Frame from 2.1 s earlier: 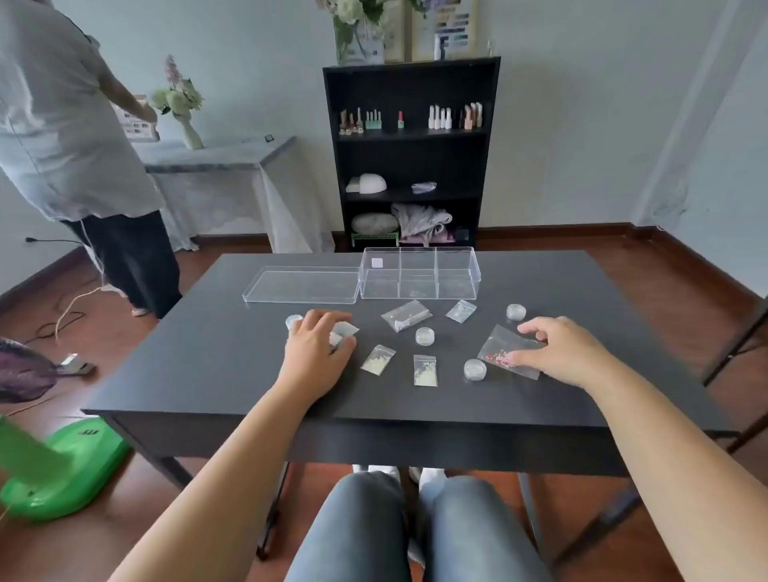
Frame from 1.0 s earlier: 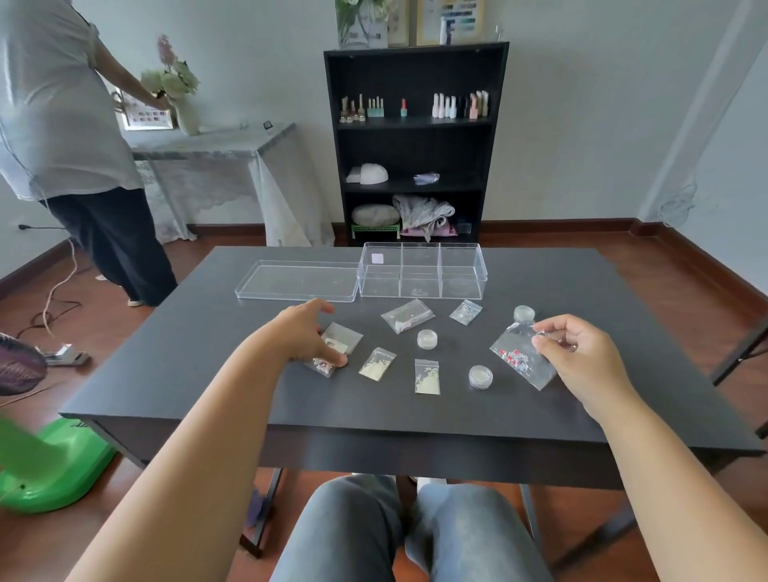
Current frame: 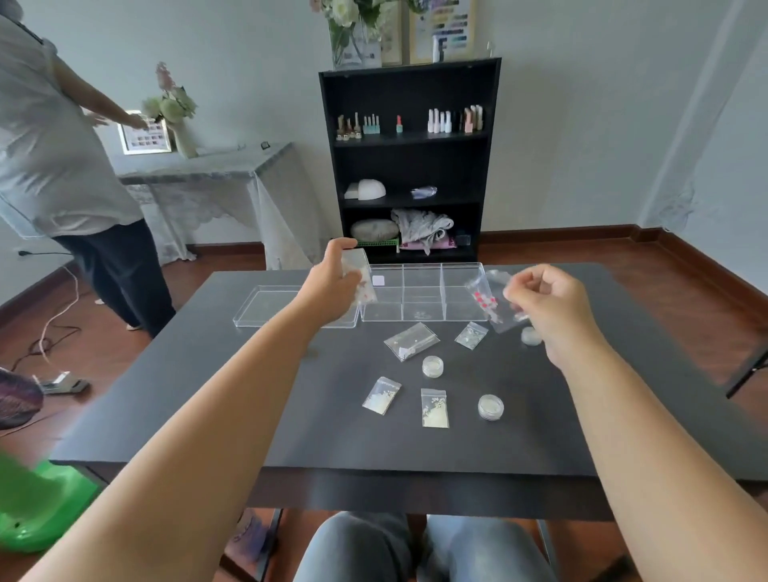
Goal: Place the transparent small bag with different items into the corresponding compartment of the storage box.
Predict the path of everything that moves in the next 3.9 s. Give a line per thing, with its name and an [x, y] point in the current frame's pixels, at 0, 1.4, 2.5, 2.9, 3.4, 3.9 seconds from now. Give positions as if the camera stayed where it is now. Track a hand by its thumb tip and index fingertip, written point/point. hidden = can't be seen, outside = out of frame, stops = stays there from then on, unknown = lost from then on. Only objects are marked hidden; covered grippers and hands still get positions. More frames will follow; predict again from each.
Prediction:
clear bag of red and silver gems: [496, 300] [385, 305] [378, 300] [378, 300] hidden hidden
clear bag of silver decorations: [412, 342] [412, 342] [420, 345] [395, 262] [378, 297] [380, 295]
left hand: [352, 270]/[354, 245] [359, 288]/[361, 274] [359, 307]/[366, 291] [353, 302]/[357, 285] [352, 306]/[356, 289] [381, 357]/[385, 338]
right hand: [509, 294]/[511, 290] [380, 280]/[374, 263] [421, 345]/[408, 333] [397, 266]/[395, 248] [371, 281]/[377, 275] [465, 323]/[474, 319]

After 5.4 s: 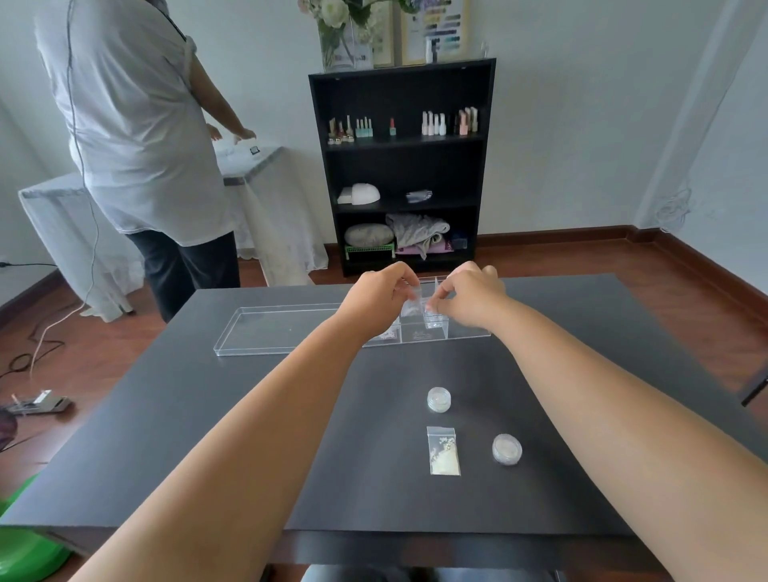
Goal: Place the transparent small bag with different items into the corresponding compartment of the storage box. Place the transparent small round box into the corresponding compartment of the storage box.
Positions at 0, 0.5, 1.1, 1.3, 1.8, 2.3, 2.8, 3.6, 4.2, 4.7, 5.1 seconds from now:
small bag of cream beads: [409, 305] [411, 327] [411, 327] [411, 327] [411, 327] hidden hidden hidden hidden hidden hidden
small bag of cream beads: [443, 451] [443, 451] [443, 451] [443, 449] [440, 447] [416, 322] [423, 306] [422, 329] stops
small round clear jar: [439, 400] [439, 400] [439, 400] [439, 400] [439, 400] [439, 400] [439, 400] [439, 397] [459, 294] [454, 331] [454, 331]
small round clear jar: hidden hidden hidden hidden hidden [546, 360] [546, 360] [541, 358] [537, 356] [536, 357] [532, 331]
left hand: [402, 288]/[414, 286] [411, 297]/[418, 299] [446, 438]/[432, 416] [451, 454]/[429, 415] [441, 449]/[435, 432] [409, 316]/[408, 310] [412, 293]/[421, 287] [453, 405]/[457, 385] [468, 300]/[473, 289] [472, 305]/[463, 316] [472, 295]/[454, 317]
right hand: [422, 302]/[432, 311] [434, 298]/[428, 299] [433, 301]/[433, 318] [428, 299]/[428, 302] [445, 322]/[440, 305] [460, 331]/[442, 299] [462, 336]/[444, 301] [539, 339]/[524, 325] [536, 363]/[527, 342] [538, 361]/[526, 347] [528, 328]/[527, 317]

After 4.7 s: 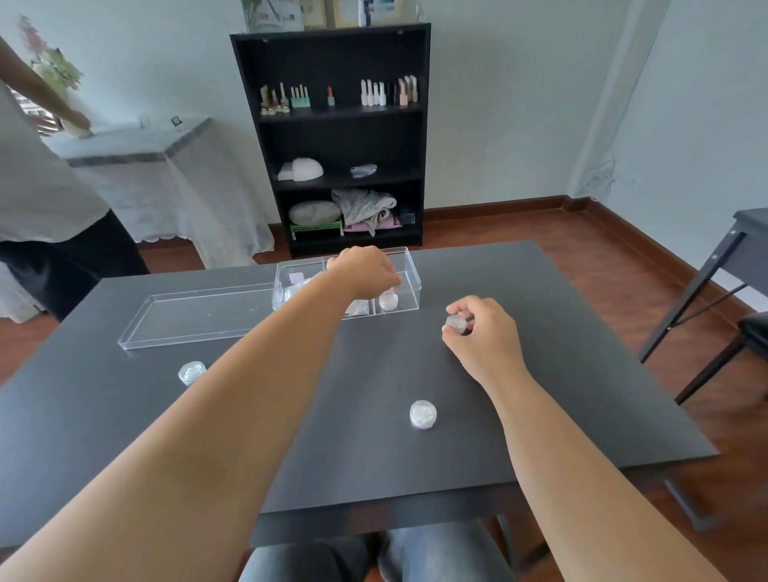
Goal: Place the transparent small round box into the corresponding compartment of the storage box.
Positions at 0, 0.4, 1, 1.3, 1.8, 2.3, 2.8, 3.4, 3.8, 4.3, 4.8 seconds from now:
small round clear jar: [456, 324] [450, 299] [400, 291] [402, 301] stops
small round clear jar: [192, 373] [192, 373] [192, 373] [192, 373] [192, 373] [220, 370] [249, 367] [367, 264] [383, 275] [379, 287] [378, 288]
small round clear jar: [422, 414] [422, 414] [422, 414] [422, 414] [422, 414] [423, 415] [427, 384] [404, 267] [406, 271] [404, 275] [396, 285]
left hand: [397, 278]/[390, 289] [394, 267]/[380, 291] [353, 303]/[359, 294] [351, 305]/[357, 294] [345, 305]/[349, 285] [217, 367]/[224, 350] [259, 364]/[262, 347] [374, 270]/[382, 252] [393, 282]/[391, 269] [379, 272]/[379, 284] [360, 291]/[365, 285]
right hand: [457, 327]/[447, 315] [446, 297]/[445, 286] [390, 281]/[393, 285] [376, 267]/[398, 300] [398, 264]/[391, 288] [409, 427]/[401, 392] [404, 402]/[405, 384] [393, 269]/[399, 250] [400, 264]/[409, 253] [405, 272]/[400, 258] [404, 274]/[386, 276]

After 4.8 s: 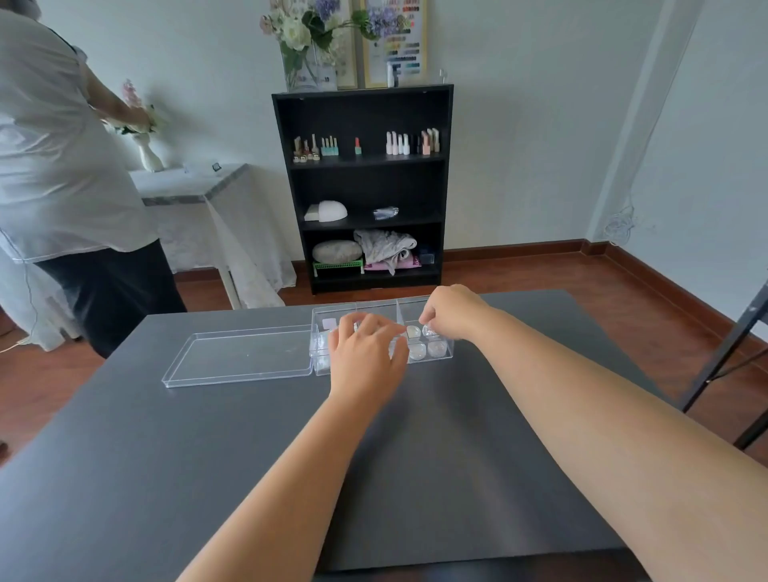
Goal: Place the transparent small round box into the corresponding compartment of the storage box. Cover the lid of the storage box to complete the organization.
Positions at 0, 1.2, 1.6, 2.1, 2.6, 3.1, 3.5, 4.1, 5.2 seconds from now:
clear rectangular plastic lid: [240, 355] [240, 355] [239, 361] [228, 414] [287, 437] [347, 362] [378, 292] [383, 313] [382, 316]
left hand: [398, 337]/[402, 331] [328, 334]/[328, 318] [221, 374]/[233, 379] [206, 453]/[217, 440] [222, 447]/[235, 452] [273, 364]/[258, 341] [307, 318]/[300, 301] [315, 324]/[309, 324] [349, 336]/[339, 309]
right hand: [440, 321]/[421, 322] [434, 312]/[427, 318] [425, 323]/[416, 325] [382, 394]/[364, 389] [342, 440]/[332, 429] [426, 355]/[427, 338] [449, 296]/[452, 295] [454, 301]/[453, 302] [445, 307]/[449, 288]

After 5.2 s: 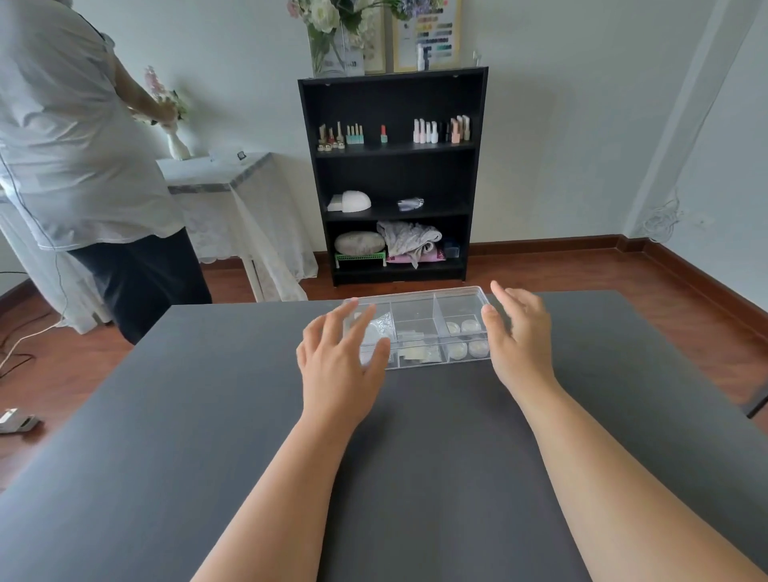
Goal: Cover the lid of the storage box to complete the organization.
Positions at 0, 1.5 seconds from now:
clear rectangular plastic lid: [418, 316] [408, 290]
left hand: [382, 337]/[371, 307] [391, 310]/[386, 289]
right hand: [488, 308]/[492, 287] [439, 303]/[436, 289]

